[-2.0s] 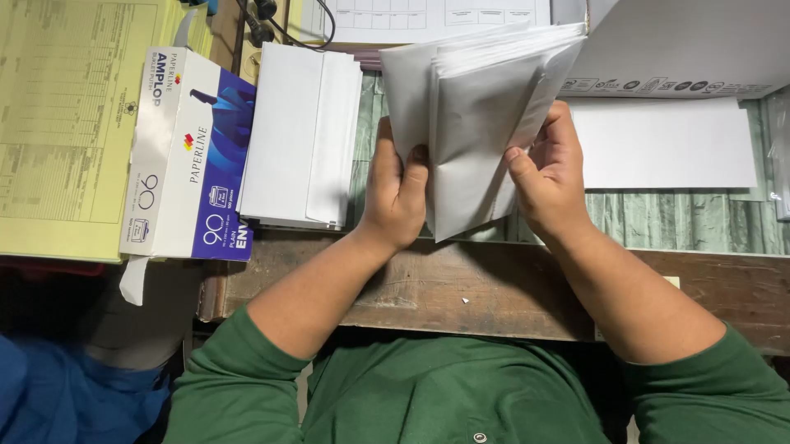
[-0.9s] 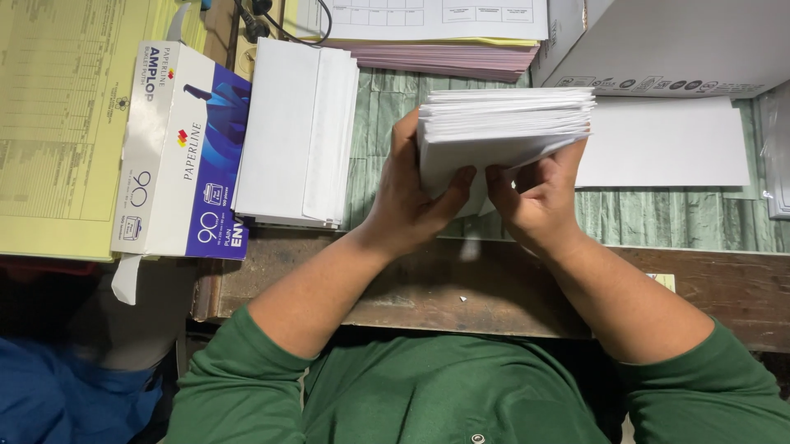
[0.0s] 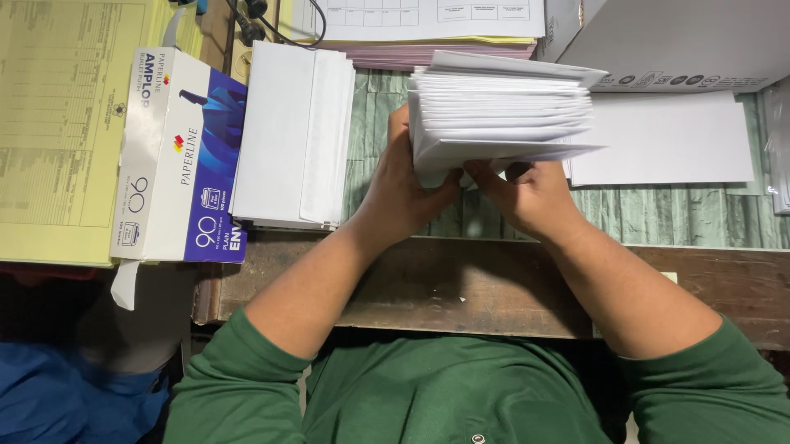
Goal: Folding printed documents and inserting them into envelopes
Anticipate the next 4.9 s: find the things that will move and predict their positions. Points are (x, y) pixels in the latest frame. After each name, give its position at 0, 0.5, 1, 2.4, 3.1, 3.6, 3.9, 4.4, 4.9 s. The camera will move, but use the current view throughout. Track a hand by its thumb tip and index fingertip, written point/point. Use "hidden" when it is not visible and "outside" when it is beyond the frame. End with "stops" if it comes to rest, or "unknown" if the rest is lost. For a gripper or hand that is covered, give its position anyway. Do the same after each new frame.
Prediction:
stack of white envelopes: (500, 123) (538, 83) (526, 84) (478, 120) (478, 123) (504, 120) (495, 117) (464, 138) (493, 124)
left hand: (472, 169)/(436, 121) (450, 173)/(436, 129) (416, 132)/(404, 107) (523, 201)/(523, 90) (441, 148)/(464, 87) (444, 153)/(453, 109) (453, 152)/(441, 120) (440, 180)/(413, 125) (441, 180)/(424, 131)
right hand: (471, 165)/(473, 164) (497, 148)/(514, 108) (599, 90)/(612, 34) (536, 159)/(557, 101) (536, 156)/(553, 107) (608, 128)/(620, 67) (522, 179)/(524, 83) (474, 180)/(481, 126) (489, 169)/(501, 124)

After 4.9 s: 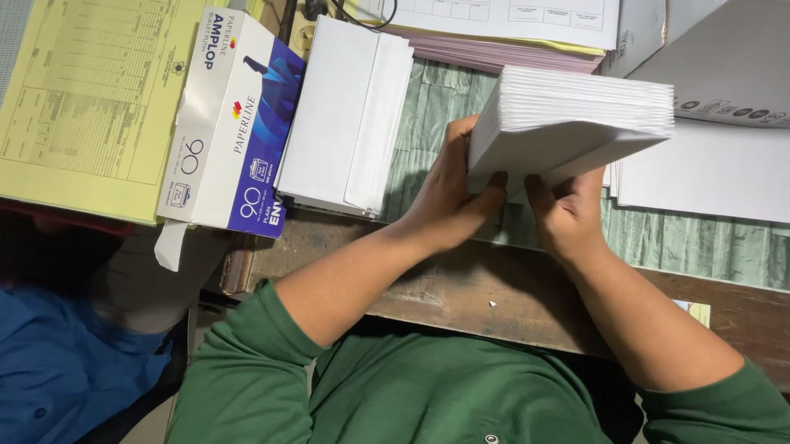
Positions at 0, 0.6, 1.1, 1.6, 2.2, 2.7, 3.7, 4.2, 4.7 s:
stack of white envelopes: (562, 133) (563, 136) (519, 125) (344, 97) stops
white printed form sheet: (504, 17) (504, 17) (504, 17) (504, 17) (504, 17) (504, 17) outside outside outside
left hand: (499, 182)/(490, 131) (514, 180)/(496, 115) (485, 171)/(461, 101) (343, 116)/(297, 46) (300, 107)/(302, 47) (308, 93)/(290, 42) (522, 238)/(521, 236) (510, 220)/(505, 223) (504, 209)/(504, 207)
right hand: (540, 178)/(562, 134) (540, 178)/(555, 142) (501, 178)/(521, 133) (360, 125)/(376, 96) (350, 123)/(381, 124) (362, 117)/(399, 133) (541, 35)/(542, 28) outside outside

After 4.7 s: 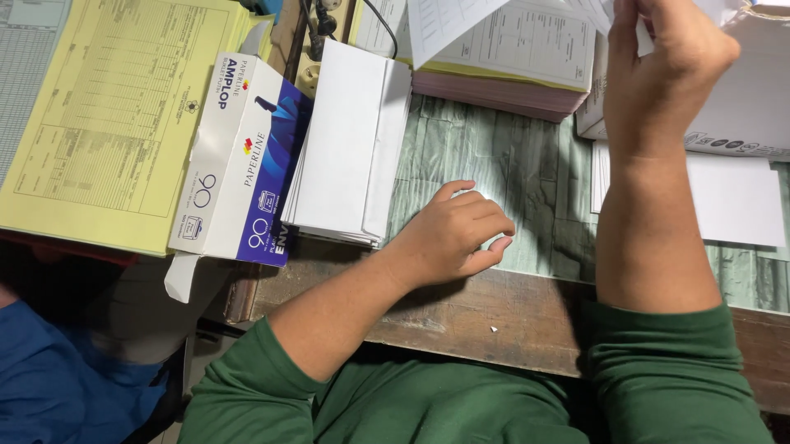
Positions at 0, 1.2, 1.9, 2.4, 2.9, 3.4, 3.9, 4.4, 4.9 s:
white printed form sheet: (506, 12) (521, 226) (539, 243) (536, 250) (568, 169) (533, 215) (520, 217) (505, 214) (499, 217)
left hand: (504, 238)/(504, 236) (483, 201)/(437, 94) (404, 138)/(388, 95) (395, 159)/(371, 117) (515, 239)/(495, 177) (498, 257)/(498, 198) (503, 254)/(483, 199) (505, 256)/(485, 186) (504, 255)/(486, 187)
right hand: outside/(629, 12) (587, 202)/(604, 162) (600, 193)/(608, 176) (609, 189)/(618, 185) (630, 195)/(637, 154) (617, 253)/(597, 261) (555, 230)/(557, 198) (540, 239)/(532, 229) (519, 248)/(518, 225)

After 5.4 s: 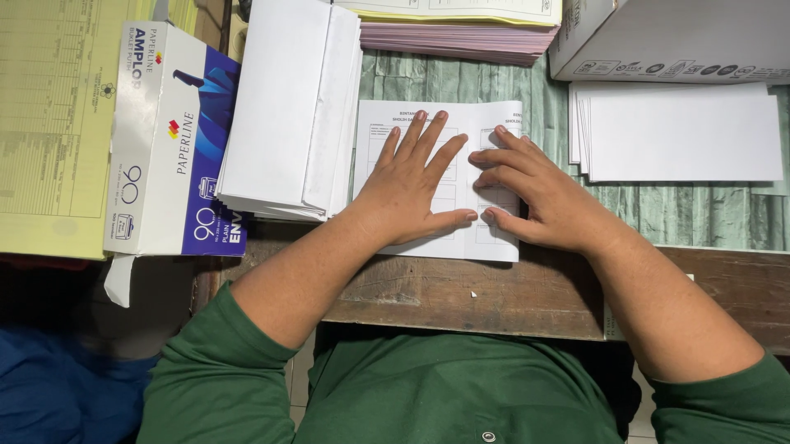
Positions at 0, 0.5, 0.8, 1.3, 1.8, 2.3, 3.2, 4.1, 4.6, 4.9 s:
left hand: (475, 216)/(462, 139) (479, 228)/(466, 143) (475, 228)/(464, 143) (473, 230)/(462, 142) (472, 245)/(463, 143) stops
right hand: (478, 213)/(475, 188) (477, 215)/(473, 188) (482, 219)/(480, 166) (491, 217)/(495, 148) (492, 245)/(493, 149) (493, 252)/(495, 151) (488, 228)/(501, 135) (502, 327)/(503, 242) (483, 175)/(506, 111) (484, 266)/(505, 179)

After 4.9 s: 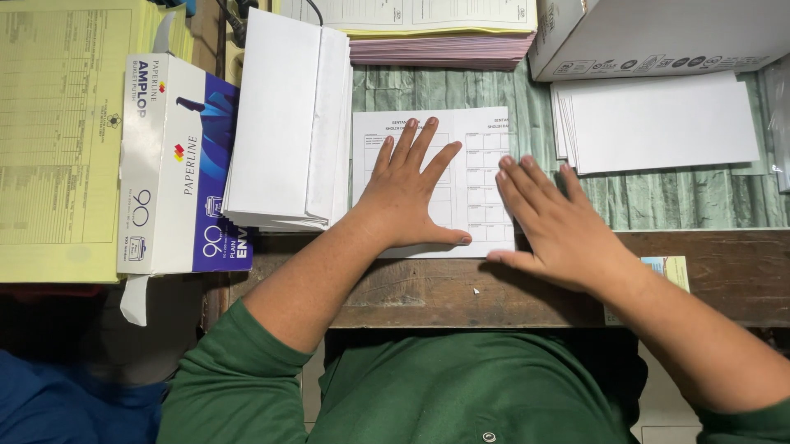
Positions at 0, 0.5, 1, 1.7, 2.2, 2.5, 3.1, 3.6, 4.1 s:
white printed form sheet: (439, 183) (438, 183) (440, 183) (438, 182) (441, 180) (446, 172) (498, 128) (473, 164) (466, 160)
left hand: (474, 245)/(454, 145) (468, 244)/(457, 142) (473, 245)/(454, 146) (469, 242)/(457, 141) (474, 240)/(456, 124) (476, 213)/(456, 108) (410, 247)/(408, 261) (467, 222)/(473, 163) (461, 242)/(469, 161)
right hand: (484, 262)/(498, 178) (507, 315)/(507, 255) (503, 176)/(499, 127) (564, 295)/(509, 255) (497, 193)/(500, 131) (516, 186)/(544, 94) (550, 152)/(570, 142) (531, 171)/(522, 151) (498, 197)/(490, 166)

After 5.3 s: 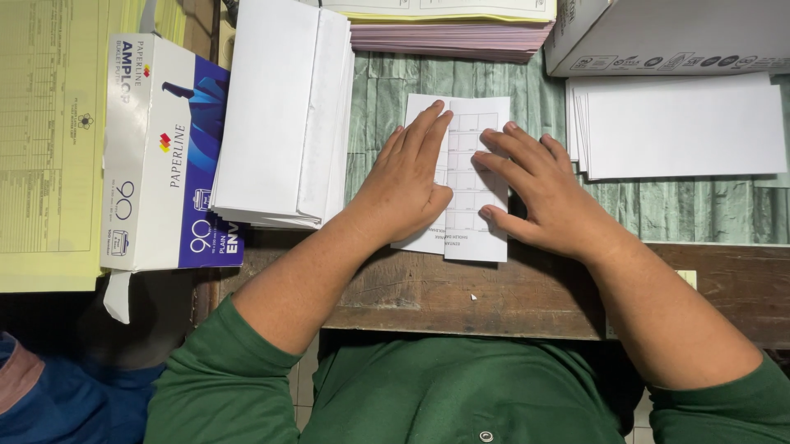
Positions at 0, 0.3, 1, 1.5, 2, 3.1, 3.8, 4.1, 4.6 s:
white printed form sheet: (457, 178) (455, 176) (455, 175) (454, 176) (455, 175) (454, 179) (457, 177) (453, 173) (550, 50)
left hand: (434, 189)/(449, 115) (469, 215)/(460, 134) (475, 218)/(458, 136) (476, 243)/(460, 134) (476, 248)/(459, 133) (472, 269)/(465, 132) (470, 265)/(470, 120) (470, 264)/(471, 119) (470, 167)/(450, 117)
right hand: (484, 211)/(474, 158) (475, 213)/(473, 157) (495, 222)/(500, 138) (497, 222)/(501, 137) (485, 191)/(500, 115) (485, 171)/(505, 103) (510, 154)/(546, 82) (509, 158)/(538, 92) (588, 98)/(606, 100)

